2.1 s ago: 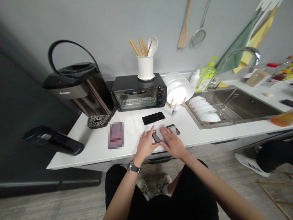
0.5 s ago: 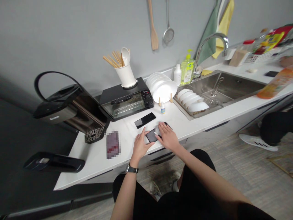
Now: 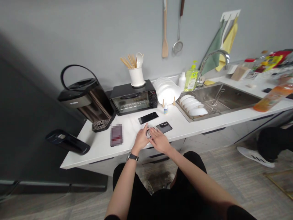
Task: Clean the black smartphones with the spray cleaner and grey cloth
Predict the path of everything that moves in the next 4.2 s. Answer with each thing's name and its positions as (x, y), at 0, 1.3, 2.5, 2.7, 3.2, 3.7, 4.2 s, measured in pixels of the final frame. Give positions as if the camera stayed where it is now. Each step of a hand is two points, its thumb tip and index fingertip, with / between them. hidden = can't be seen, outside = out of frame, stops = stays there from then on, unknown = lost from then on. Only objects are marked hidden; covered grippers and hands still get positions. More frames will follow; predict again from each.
grey cleaning cloth: (152, 131) (160, 127) (161, 122) (164, 120) (161, 123) (148, 131) (149, 130)
black smartphone with white sticker: (148, 117) (148, 117) (145, 115) (149, 122) (154, 129) (155, 127) (156, 126)
black phone case with grey lining: (161, 129) (154, 130) (157, 122) stops
left hand: (152, 137)/(149, 123) (154, 138)/(150, 124) (141, 120)/(142, 118) (145, 123)/(146, 125) (153, 138)/(148, 128) (147, 138)/(143, 126) (148, 138)/(144, 125)
right hand: (153, 137)/(152, 129) (157, 137)/(155, 128) (164, 122)/(161, 122) (166, 120)/(164, 118) (165, 123)/(161, 121) (147, 139)/(143, 132) (145, 139)/(145, 128)

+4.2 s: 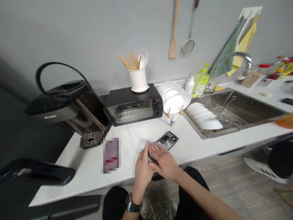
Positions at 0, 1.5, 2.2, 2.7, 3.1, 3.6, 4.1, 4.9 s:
grey cleaning cloth: (154, 150) (154, 154) (154, 155) (168, 143) (160, 156) (154, 152) (173, 145) (172, 142)
left hand: (152, 161)/(147, 143) (150, 162)/(148, 143) (150, 160)/(147, 142) (158, 160)/(150, 142) (155, 161)/(150, 142) (154, 162)/(150, 143) (160, 160)/(151, 142) (160, 162)/(151, 142)
right hand: (149, 163)/(149, 147) (152, 168)/(148, 154) (151, 169)/(148, 154) (161, 149)/(161, 138) (164, 168)/(157, 155) (152, 165)/(150, 149) (173, 149)/(170, 137) (169, 153)/(172, 137)

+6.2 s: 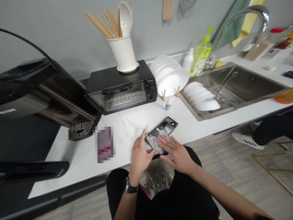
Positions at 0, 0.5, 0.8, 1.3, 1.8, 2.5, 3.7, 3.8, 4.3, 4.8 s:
grey cleaning cloth: (158, 143) (150, 137) (159, 140) (149, 139) (168, 125) (168, 124) (153, 141) (163, 134) (150, 140) (165, 125)
right hand: (162, 155)/(157, 141) (145, 155)/(145, 137) (162, 151)/(159, 137) (145, 159)/(144, 141) (164, 133)/(167, 121) (165, 134)/(167, 121) (156, 155)/(152, 141) (165, 146)/(163, 133) (145, 161)/(144, 144) (157, 136)/(161, 121)

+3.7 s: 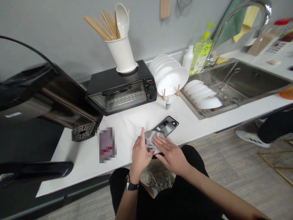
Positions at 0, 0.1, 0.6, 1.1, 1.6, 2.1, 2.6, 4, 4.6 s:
grey cleaning cloth: (153, 141) (163, 134) (149, 139) (165, 124) (169, 131) (152, 140) (162, 128) (170, 124) (168, 125)
right hand: (156, 154)/(152, 140) (165, 145)/(162, 132) (145, 160)/(143, 144) (157, 136)/(161, 121) (167, 145)/(165, 132) (148, 161)/(146, 144) (156, 141)/(158, 125) (169, 135)/(169, 122) (164, 139)/(164, 125)

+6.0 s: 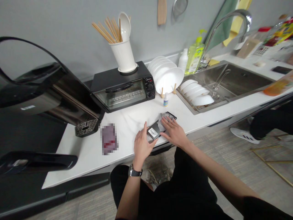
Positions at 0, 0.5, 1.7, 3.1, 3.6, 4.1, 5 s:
grey cleaning cloth: (164, 122) (154, 135) (153, 134) (165, 117) (171, 118) (154, 127) (165, 119)
left hand: (156, 139)/(146, 122) (153, 139)/(145, 122) (154, 139)/(145, 123) (154, 137)/(147, 128) (153, 132)/(150, 127) (150, 136)/(150, 128) (154, 133)/(154, 130)
right hand: (158, 137)/(158, 123) (155, 150)/(151, 136) (156, 144)/(152, 129) (167, 121)/(164, 117) (171, 118)/(167, 118) (152, 140)/(146, 130) (160, 121)/(161, 119)

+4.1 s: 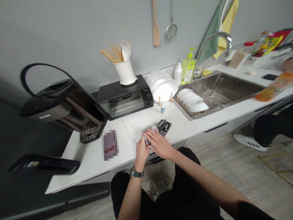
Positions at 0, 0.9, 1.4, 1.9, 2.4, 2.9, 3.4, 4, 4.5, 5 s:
grey cleaning cloth: (152, 133) (161, 125) (155, 131) (151, 132) (151, 132) (157, 124) (155, 130) (152, 130) (150, 131) (146, 135)
black smartphone with white sticker: (157, 129) (155, 131) (153, 134) (158, 128) (158, 129) (153, 133) (153, 133) (151, 134) (154, 130) (154, 123)
left hand: (148, 142)/(149, 134) (151, 138)/(152, 136) (150, 139)/(151, 138) (148, 140)/(151, 139) (149, 141)/(152, 141) (149, 138)/(152, 137) (150, 137)/(151, 138) (149, 137)/(151, 139) (153, 137)/(154, 136) (155, 136)/(154, 136)
right hand: (150, 145)/(144, 135) (157, 126)/(158, 125) (152, 132)/(152, 129) (145, 143)/(142, 137) (143, 141)/(142, 136) (147, 135)/(147, 130) (152, 129)/(152, 127) (149, 132)/(149, 130) (152, 136)/(149, 128) (148, 143)/(142, 134)

